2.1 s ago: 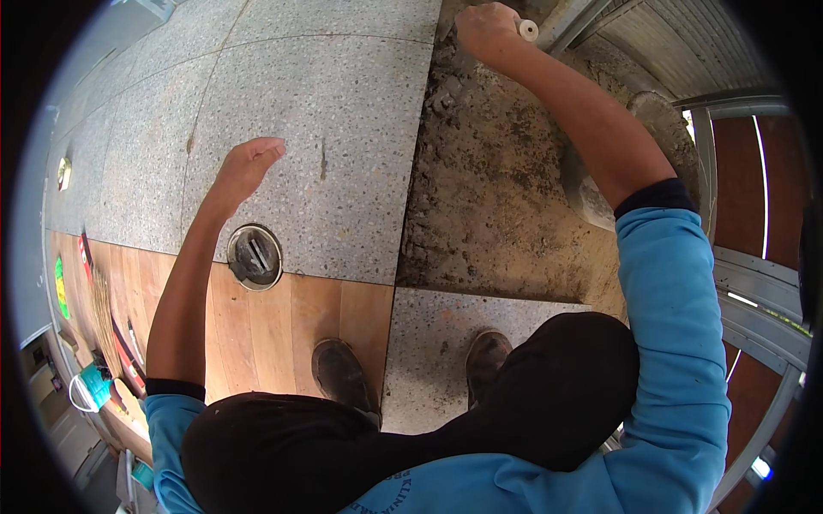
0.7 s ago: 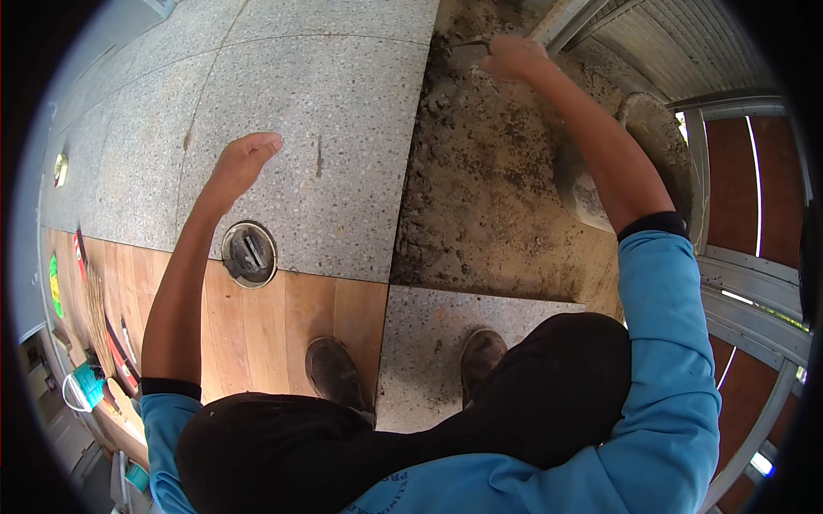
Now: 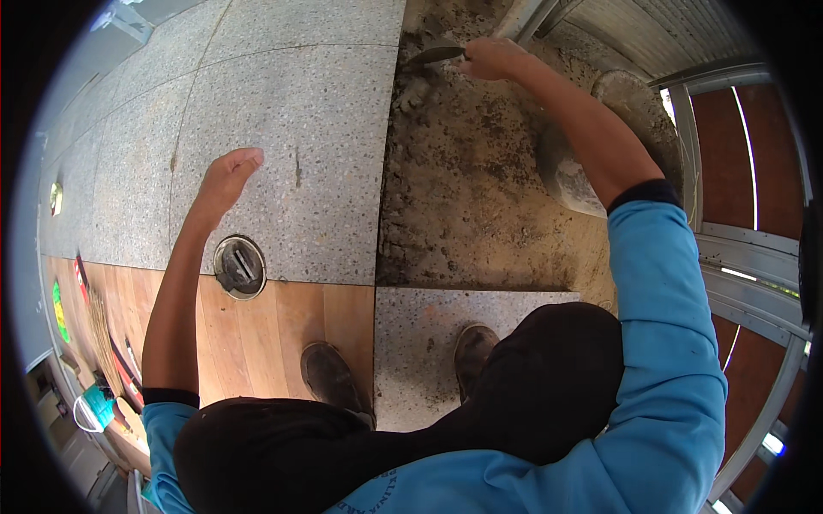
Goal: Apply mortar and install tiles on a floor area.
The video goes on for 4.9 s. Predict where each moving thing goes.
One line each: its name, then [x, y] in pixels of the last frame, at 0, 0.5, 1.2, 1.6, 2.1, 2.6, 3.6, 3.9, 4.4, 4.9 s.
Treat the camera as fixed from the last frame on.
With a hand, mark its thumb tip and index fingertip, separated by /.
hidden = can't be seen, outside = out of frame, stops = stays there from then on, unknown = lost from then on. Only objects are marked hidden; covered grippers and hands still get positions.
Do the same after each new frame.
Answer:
pointed steel trowel with pale handle: [453, 53] [445, 70] [456, 92] [437, 143] [529, 167] [680, 155] [441, 161] [449, 190] [450, 233] [576, 216]
left hand: [256, 158]/[257, 156] [252, 168]/[253, 165] [259, 164]/[260, 161] [256, 162]/[257, 159] [250, 145]/[250, 141] [295, 100]/[286, 90] [287, 134]/[283, 128] [287, 134]/[284, 130] [290, 134]/[286, 130] [291, 129]/[287, 125]
right hand: [462, 63]/[477, 60] [456, 91]/[469, 93] [468, 89]/[482, 110] [450, 145]/[461, 166] [537, 183]/[528, 208] [668, 170]/[672, 169] [454, 168]/[471, 182] [462, 197]/[480, 209] [457, 237]/[465, 254] [593, 246]/[580, 261]

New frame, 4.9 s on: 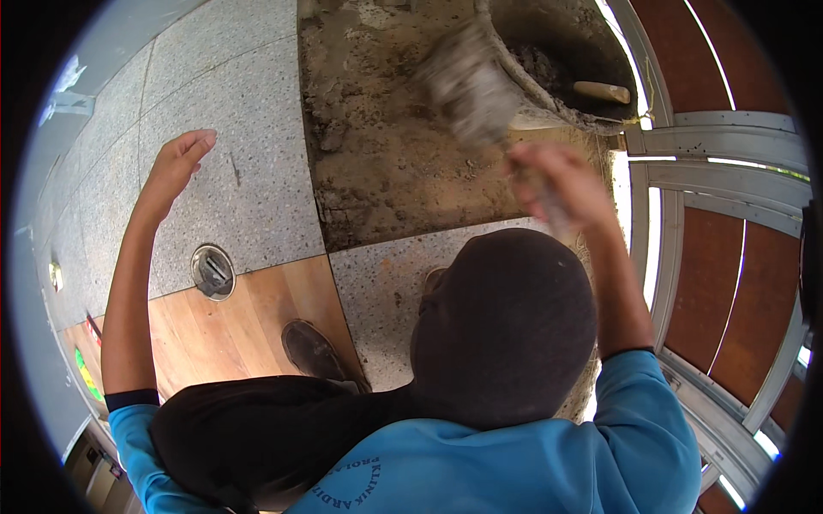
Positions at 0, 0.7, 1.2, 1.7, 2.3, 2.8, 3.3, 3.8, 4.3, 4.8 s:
pointed steel trowel with pale handle: [491, 122] [396, 62] [332, 22] [345, 43] [335, 63] [348, 76] [362, 146] [377, 146] [395, 79] [361, 85]
right hand: [520, 148]/[514, 170] [411, 75]/[423, 71] [352, 32]/[354, 33] [369, 56]/[373, 58] [360, 78]/[359, 76] [371, 96]/[374, 96] [390, 149]/[396, 150] [393, 142]/[398, 142] [409, 91]/[424, 95] [374, 78]/[394, 85]

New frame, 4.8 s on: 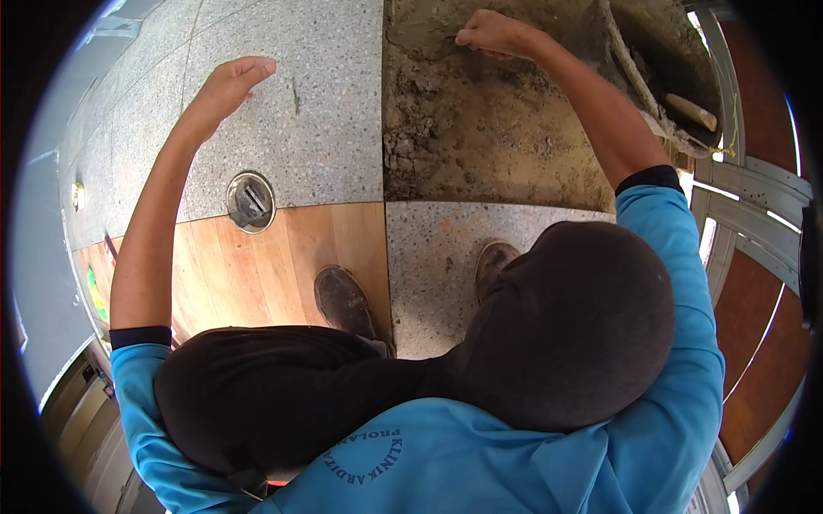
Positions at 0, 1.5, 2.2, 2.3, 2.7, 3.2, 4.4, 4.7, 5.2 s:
pointed steel trowel with pale handle: [447, 37] [745, 98] [454, 122] [456, 125] [458, 170] [503, 154] [494, 166] [494, 162] [740, 79]
left hand: [270, 66]/[272, 65] [278, 53]/[278, 53] [272, 59]/[271, 53] [278, 52]/[275, 56] [285, 51]/[275, 55] [274, 57]/[273, 56] [285, 48]/[279, 51] [280, 51]/[281, 47] [293, 50]/[293, 47]
right hand: [463, 33]/[483, 45] [736, 114]/[738, 125] [471, 129]/[488, 132] [473, 136]/[491, 137] [475, 172]/[495, 169] [534, 168]/[535, 182] [511, 174]/[531, 181] [519, 169]/[531, 182] [744, 113]/[753, 115]

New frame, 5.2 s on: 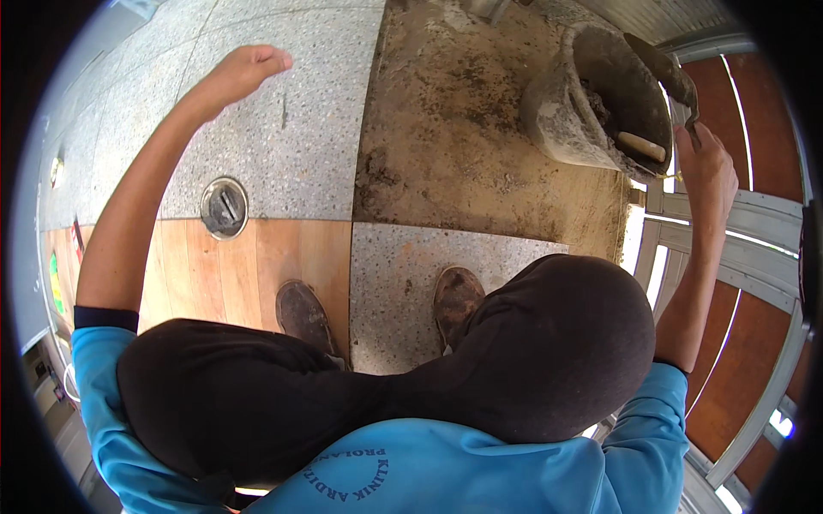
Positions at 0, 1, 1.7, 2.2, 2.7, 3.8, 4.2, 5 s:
pointed steel trowel with pale handle: [684, 100] [374, 167] [377, 179] [404, 183] [424, 210] [407, 209] [418, 209] [379, 175]
right hand: [686, 129]/[696, 131] [413, 183]/[414, 179] [406, 188]/[419, 195] [431, 195]/[439, 197] [442, 224]/[456, 219] [423, 227]/[438, 224] [429, 229]/[446, 227] [410, 196]/[416, 199]

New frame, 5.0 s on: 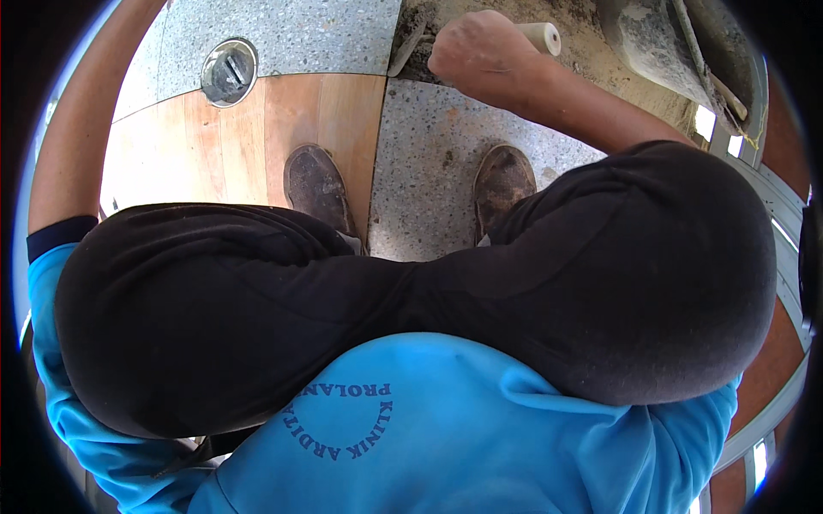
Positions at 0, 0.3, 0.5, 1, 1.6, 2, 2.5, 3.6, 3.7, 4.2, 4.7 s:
pointed steel trowel with pale handle: [427, 31] [438, 43] [437, 50] outside [474, 9] [472, 51] [476, 71] [621, 59] [580, 72] outside [459, 77]
right hand: [464, 59]/[471, 64] [468, 64]/[477, 67] [478, 72]/[480, 69] [529, 1]/[545, 6] [496, 19]/[523, 30] [487, 55]/[503, 60] [493, 79]/[506, 94] [633, 99]/[633, 109] [599, 98]/[604, 102] outside [485, 82]/[496, 83]

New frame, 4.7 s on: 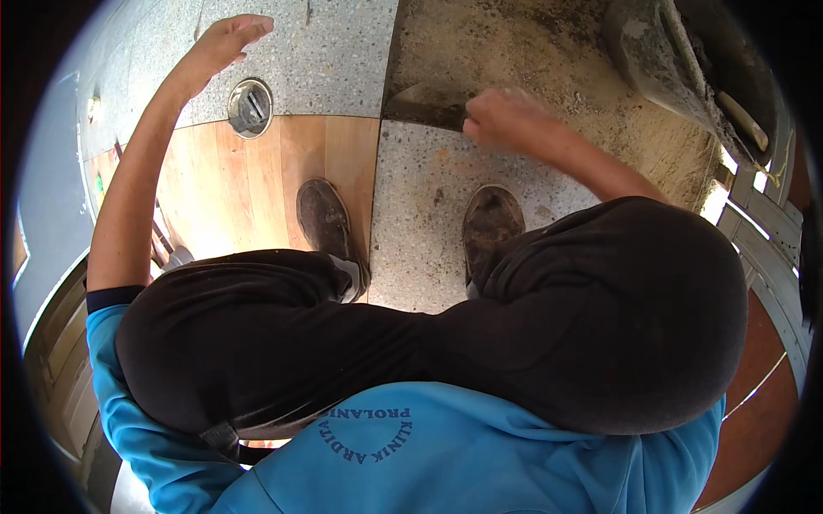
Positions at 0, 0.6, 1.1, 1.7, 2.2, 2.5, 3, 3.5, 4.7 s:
pointed steel trowel with pale handle: [450, 113] [462, 95] [766, 162] [678, 48] [618, 159] [525, 84] [457, 119] [455, 119] [416, 75]
left hand: [263, 28]/[268, 25] [273, 18]/[277, 15] outside outside outside outside outside outside outside
right hand: [475, 118]/[490, 118] [493, 98]/[500, 106] [734, 155]/[740, 164] [632, 100]/[674, 87] [590, 200]/[607, 186] [543, 125]/[547, 111] [485, 147]/[493, 135] [482, 149]/[490, 134] [462, 85]/[465, 77]

